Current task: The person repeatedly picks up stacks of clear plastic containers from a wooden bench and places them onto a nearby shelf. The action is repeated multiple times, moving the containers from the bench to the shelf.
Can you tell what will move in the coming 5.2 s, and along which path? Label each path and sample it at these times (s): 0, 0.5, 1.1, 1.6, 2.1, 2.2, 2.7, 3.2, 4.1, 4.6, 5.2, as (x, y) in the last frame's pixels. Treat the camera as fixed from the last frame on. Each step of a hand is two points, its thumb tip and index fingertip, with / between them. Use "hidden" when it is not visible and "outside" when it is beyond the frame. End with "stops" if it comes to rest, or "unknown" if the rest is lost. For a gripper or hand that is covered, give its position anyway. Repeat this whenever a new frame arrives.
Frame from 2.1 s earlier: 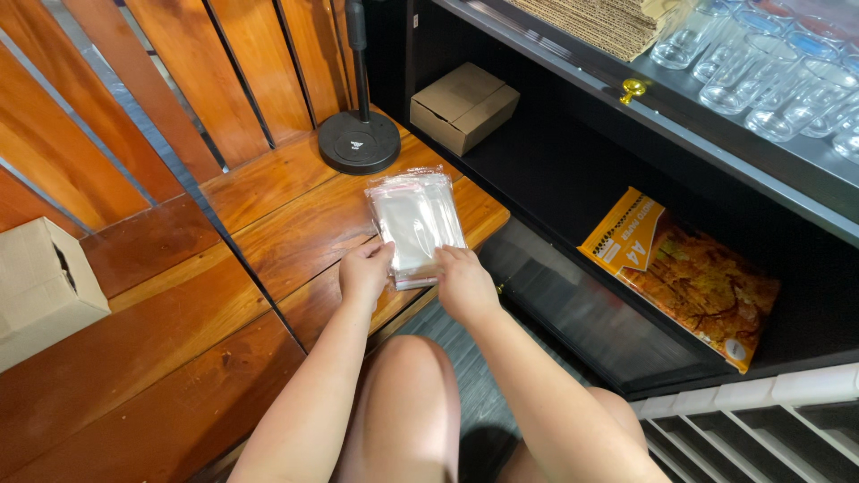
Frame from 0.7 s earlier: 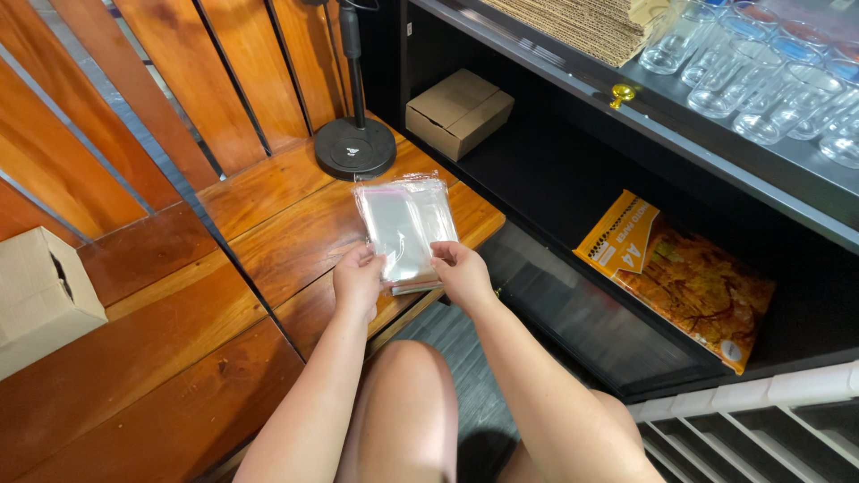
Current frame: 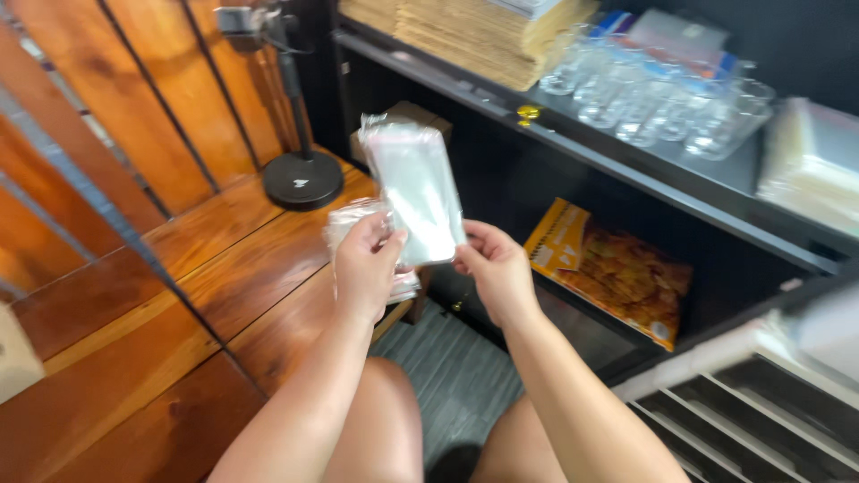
clear plastic bag pack: (417, 192) (667, 106) outside (843, 121) (844, 135) (852, 135) (828, 139) stops
clear plastic bag pack: (352, 228) (352, 228) (352, 228) (352, 228) (352, 228) (352, 228) (352, 228) (352, 228) (356, 253) stops
left hand: (406, 232)/(392, 215) (635, 141)/(616, 121) (830, 156)/(840, 104) (818, 159)/(819, 124) (812, 165)/(808, 138) (814, 169)/(806, 127) (600, 215)/(591, 186) (354, 271)/(350, 263) (345, 283)/(336, 279) (339, 285)/(327, 277) (339, 289)/(330, 276)
right hand: (456, 247)/(460, 224) (685, 188)/(706, 163) outside outside outside outside (624, 215)/(631, 205) (446, 262)/(444, 256) (373, 287)/(391, 265) (371, 288)/(383, 277) (377, 287)/(386, 270)

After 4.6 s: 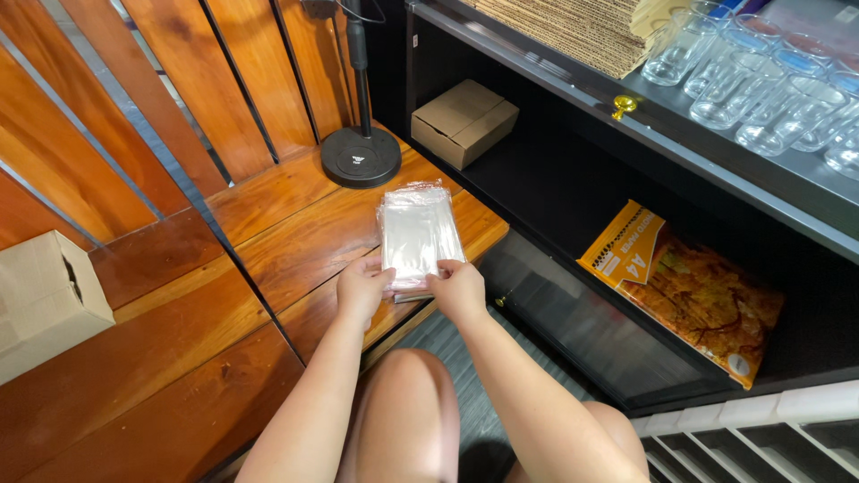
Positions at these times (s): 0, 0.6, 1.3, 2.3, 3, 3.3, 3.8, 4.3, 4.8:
clear plastic bag pack: (419, 239) (417, 243) (416, 245) (415, 244) (416, 246) (416, 245) (533, 176) outside outside
left hand: (396, 271)/(384, 260) (396, 274)/(387, 260) (398, 279)/(388, 267) (399, 280)/(387, 268) (400, 282)/(387, 269) (402, 279)/(390, 265) (513, 226)/(481, 179) outside outside
right hand: (427, 277)/(440, 267) (435, 278)/(445, 260) (437, 278)/(444, 261) (437, 277)/(444, 261) (437, 280)/(444, 264) (438, 278)/(445, 260) (573, 229)/(585, 200) outside outside

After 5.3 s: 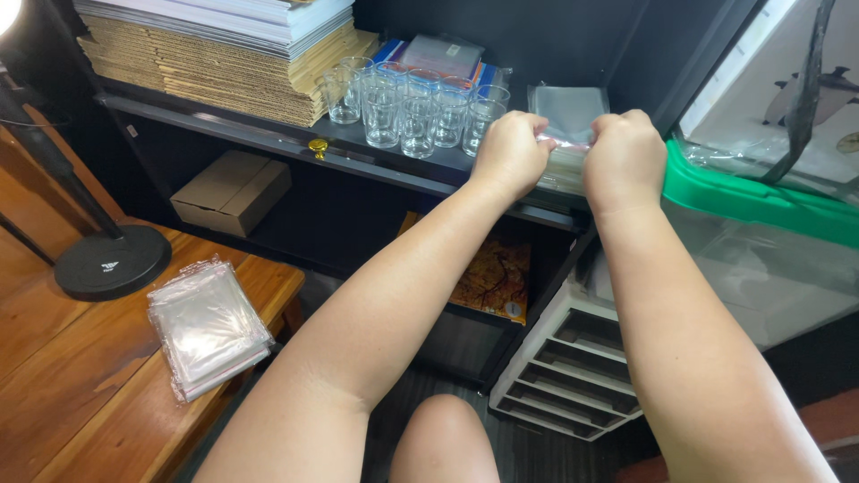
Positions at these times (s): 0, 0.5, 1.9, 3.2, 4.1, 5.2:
clear plastic bag pack: (568, 115) (560, 121) (370, 163) stops
left hand: (549, 141)/(544, 123) (547, 145)/(540, 132) (186, 335)/(180, 330) (171, 366)/(157, 352) (177, 373)/(165, 357) (176, 375)/(162, 360)
right hand: (596, 147)/(595, 136) (588, 147)/(590, 149) (303, 283)/(303, 279) (234, 344)/(241, 326) stops

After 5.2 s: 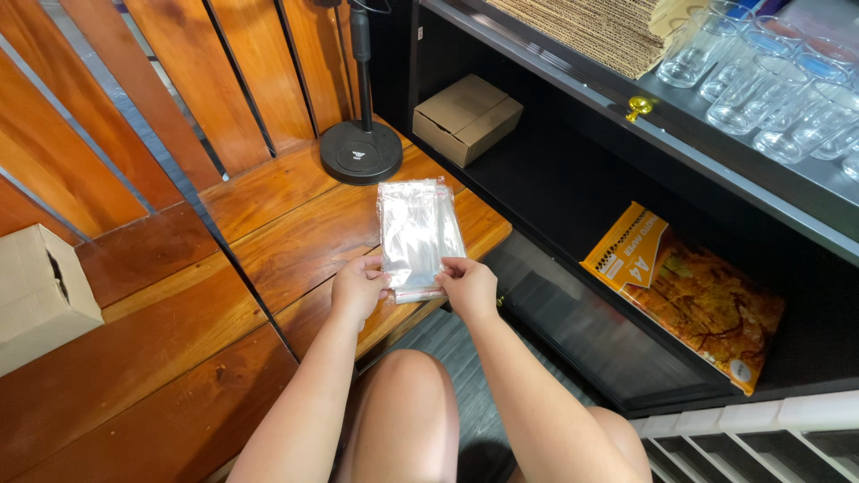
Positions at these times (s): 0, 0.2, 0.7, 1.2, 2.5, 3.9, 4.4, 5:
clear plastic bag pack: (415, 237) (414, 237) (413, 237) (412, 237) (411, 236) (632, 138) outside outside
left hand: (388, 277)/(378, 258) (387, 278)/(378, 259) (387, 279)/(378, 259) (388, 277)/(380, 259) (390, 276)/(380, 258) (572, 225)/(567, 177) outside outside
right hand: (441, 278)/(445, 261) (439, 278)/(443, 261) (439, 279)/(443, 262) (440, 278)/(445, 262) (439, 277)/(444, 261) (649, 236)/(665, 206) outside outside

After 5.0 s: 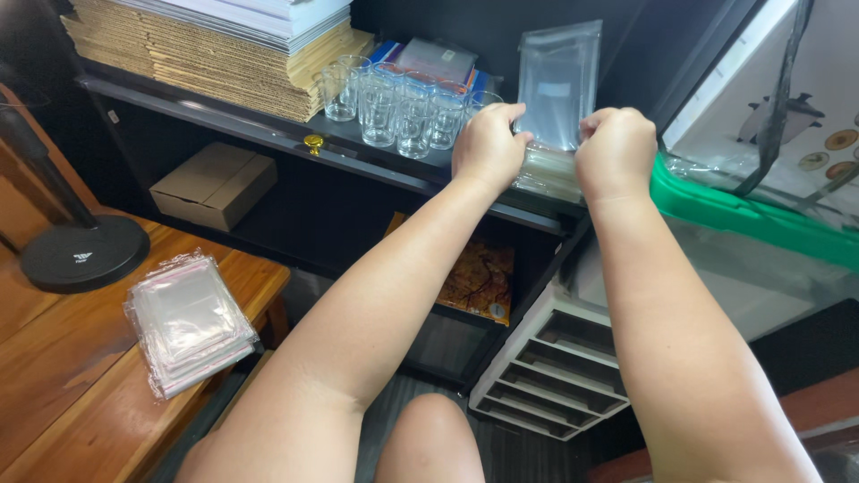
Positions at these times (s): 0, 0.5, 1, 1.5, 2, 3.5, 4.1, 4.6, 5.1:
clear plastic bag pack: (557, 89) (555, 123) stops
clear plastic bag pack: (188, 314) (188, 314) (188, 314) (188, 314) (188, 314) (163, 314) (162, 315) stops
left hand: (526, 137)/(522, 110) (529, 147)/(525, 130) (531, 150)/(530, 138) (465, 184)/(448, 151) (203, 306)/(184, 296) (153, 354)/(145, 350) (149, 354)/(141, 353) (143, 361)/(141, 359) (149, 357)/(136, 345)
right hand: (598, 135)/(585, 127) (593, 150)/(589, 156) (590, 156)/(591, 166) (482, 185)/(492, 166) (335, 272)/(338, 267) (219, 334)/(228, 322) (209, 340)/(229, 321) (209, 345)/(217, 325) (201, 346)/(215, 318)

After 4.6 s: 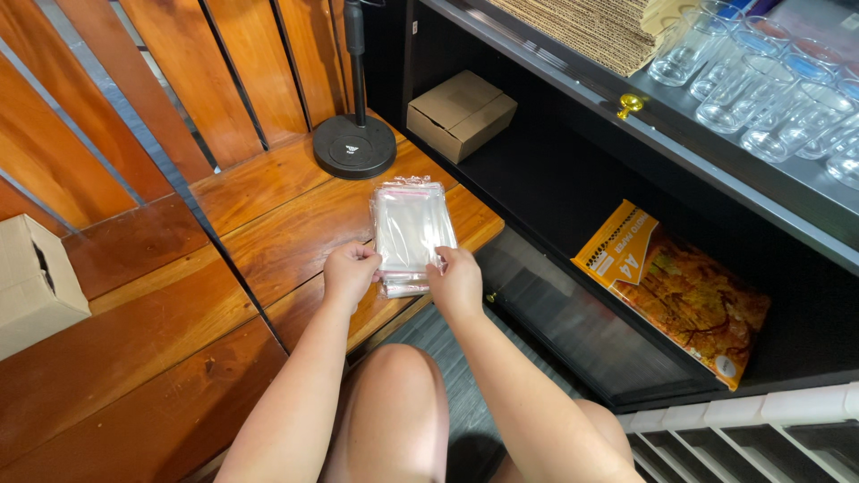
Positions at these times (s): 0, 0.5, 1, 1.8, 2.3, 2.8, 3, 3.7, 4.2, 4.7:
clear plastic bag pack: (409, 231) (406, 232) (404, 232) (404, 232) (405, 233) (405, 233) (405, 233) (407, 225) (488, 167) outside
left hand: (379, 259)/(376, 256) (383, 257)/(373, 241) (387, 261)/(376, 246) (387, 263)/(376, 247) (386, 263)/(375, 247) (386, 262)/(376, 247) (386, 262)/(376, 247) (388, 262)/(379, 244) (461, 234)/(445, 204) (767, 164)/(770, 107)
right hand: (429, 268)/(438, 251) (425, 266)/(439, 245) (427, 265)/(436, 252) (427, 266)/(436, 255) (427, 266)/(435, 255) (428, 266)/(434, 256) (429, 266)/(435, 256) (430, 266)/(436, 252) (515, 233)/(517, 215) outside

